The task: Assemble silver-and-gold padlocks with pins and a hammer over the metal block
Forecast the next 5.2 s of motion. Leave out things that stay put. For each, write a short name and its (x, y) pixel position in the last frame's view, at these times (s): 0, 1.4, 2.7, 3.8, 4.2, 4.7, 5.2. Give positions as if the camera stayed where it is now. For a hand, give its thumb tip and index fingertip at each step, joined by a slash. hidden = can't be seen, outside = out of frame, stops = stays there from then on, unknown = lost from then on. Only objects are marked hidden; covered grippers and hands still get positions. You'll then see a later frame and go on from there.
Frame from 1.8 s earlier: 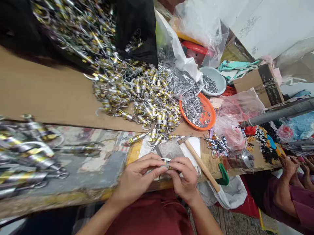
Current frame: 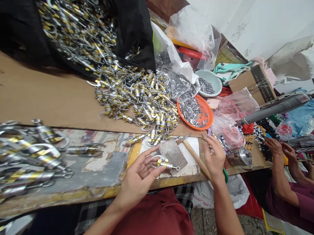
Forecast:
silver-and-gold padlock: (164, 163) (161, 162) (159, 162) (161, 166) (160, 169) (162, 169) (163, 171)
left hand: (164, 164)/(158, 148) (162, 163)/(159, 147) (163, 167)/(160, 152) (161, 168)/(161, 159) (164, 171)/(164, 164) (165, 172)/(163, 163) (164, 173)/(157, 160)
right hand: (205, 143)/(202, 138) (205, 138)/(199, 133) (169, 166)/(160, 163) (172, 168)/(162, 163) (171, 169)/(162, 168) (172, 168)/(162, 167) (182, 164)/(173, 161)

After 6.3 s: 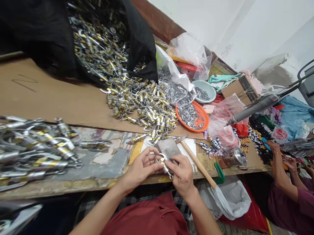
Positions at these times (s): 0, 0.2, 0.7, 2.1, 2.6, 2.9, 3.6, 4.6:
wooden-handled hammer: (197, 162) (197, 162) (197, 162) (193, 157) (196, 159) (197, 177) (196, 159) (203, 155)
left hand: (164, 164)/(157, 155) (165, 163)/(158, 155) (164, 163)/(158, 154) (165, 165)/(161, 154) (165, 164)/(160, 150) (165, 164)/(159, 149) (163, 169)/(158, 151) (140, 139)/(140, 135)
right hand: (175, 164)/(163, 162) (175, 164)/(163, 162) (179, 166)/(169, 160) (190, 156)/(190, 148) (191, 158)/(190, 150) (188, 175)/(182, 161) (191, 157)/(191, 146) (202, 127)/(200, 124)

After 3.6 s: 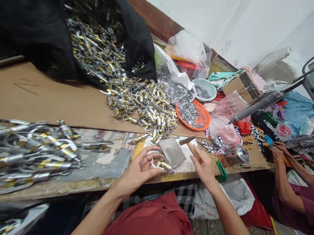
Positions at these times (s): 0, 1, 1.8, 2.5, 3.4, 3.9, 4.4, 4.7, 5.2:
silver-and-gold padlock: (140, 138) (140, 137) (161, 156) (165, 158) (172, 164) (169, 169) (167, 171) stops
left hand: (164, 168)/(159, 151) (141, 139)/(141, 135) (158, 152)/(163, 153) (163, 161)/(163, 147) (167, 159)/(166, 164) (166, 163)/(168, 168) (166, 165)/(166, 172) (166, 163)/(166, 169) (166, 163)/(164, 170)
right hand: (192, 156)/(192, 145) (202, 125)/(201, 123) (186, 124)/(183, 124) (174, 156)/(165, 156) (176, 175)/(168, 175) (172, 172)/(169, 169) (171, 175)/(168, 171) stops

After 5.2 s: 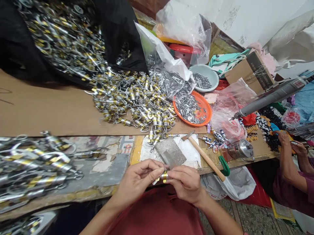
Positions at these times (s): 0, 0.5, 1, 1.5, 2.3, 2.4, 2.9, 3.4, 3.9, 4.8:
left hand: (164, 170)/(163, 176) (163, 165)/(161, 171) (163, 166)/(161, 172) (162, 168)/(160, 175) (159, 173)/(158, 177) (159, 173)/(158, 177) (158, 170)/(157, 172) (159, 169)/(157, 171) (157, 171)/(157, 173) (161, 177)/(164, 175)
right hand: (168, 180)/(165, 177) (165, 176)/(163, 173) (166, 176)/(164, 173) (165, 180)/(162, 177) (162, 184)/(161, 180) (162, 184)/(161, 179) (159, 183)/(158, 177) (159, 183)/(158, 178) (159, 184)/(158, 179) (166, 187)/(163, 179)

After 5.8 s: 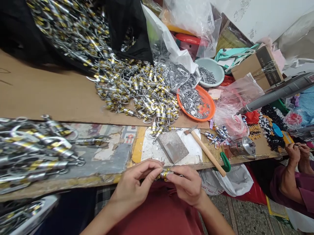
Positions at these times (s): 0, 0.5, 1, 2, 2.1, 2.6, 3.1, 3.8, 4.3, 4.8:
silver-and-gold padlock: (166, 175) (163, 178) (163, 183) (167, 180) (167, 180) (169, 175) (169, 168) (169, 170) (169, 168) (169, 162)
left hand: (161, 170)/(163, 172) (161, 172)/(165, 176) (161, 175)/(164, 180) (166, 182)/(161, 164) (166, 182)/(160, 163) (167, 173)/(159, 158) (168, 167)/(158, 159) (168, 171)/(158, 164) (169, 167)/(157, 157) (168, 159)/(159, 149)
right hand: (175, 179)/(165, 177) (168, 183)/(163, 178) (167, 187)/(164, 176) (170, 185)/(168, 177) (170, 184)/(168, 177) (176, 184)/(175, 173) (179, 173)/(175, 168) (177, 173)/(172, 167) (194, 164)/(189, 158) (198, 114)/(194, 112)

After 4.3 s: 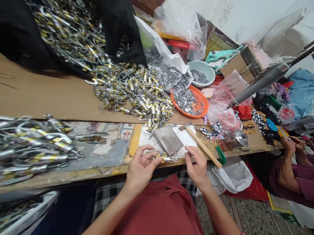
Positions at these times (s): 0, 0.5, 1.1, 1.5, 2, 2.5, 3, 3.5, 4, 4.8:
silver-and-gold padlock: (164, 159) (164, 153) (163, 151) (164, 151) (164, 153) (164, 157) (162, 159) (166, 162) (162, 155) (163, 152)
left hand: (164, 157)/(152, 150) (163, 150)/(154, 142) (161, 149)/(153, 140) (163, 150)/(154, 139) (164, 150)/(154, 140) (163, 153)/(156, 144) (159, 154)/(150, 141) (162, 157)/(157, 142) (162, 152)/(156, 136) (163, 149)/(162, 132)
right hand: (189, 155)/(183, 149) (192, 111)/(189, 109) (186, 115)/(182, 114) (170, 153)/(166, 153) (171, 155)/(167, 156) (173, 145)/(169, 144) (169, 166)/(160, 164) (173, 165)/(165, 161) (170, 153)/(165, 151) (177, 137)/(175, 136)

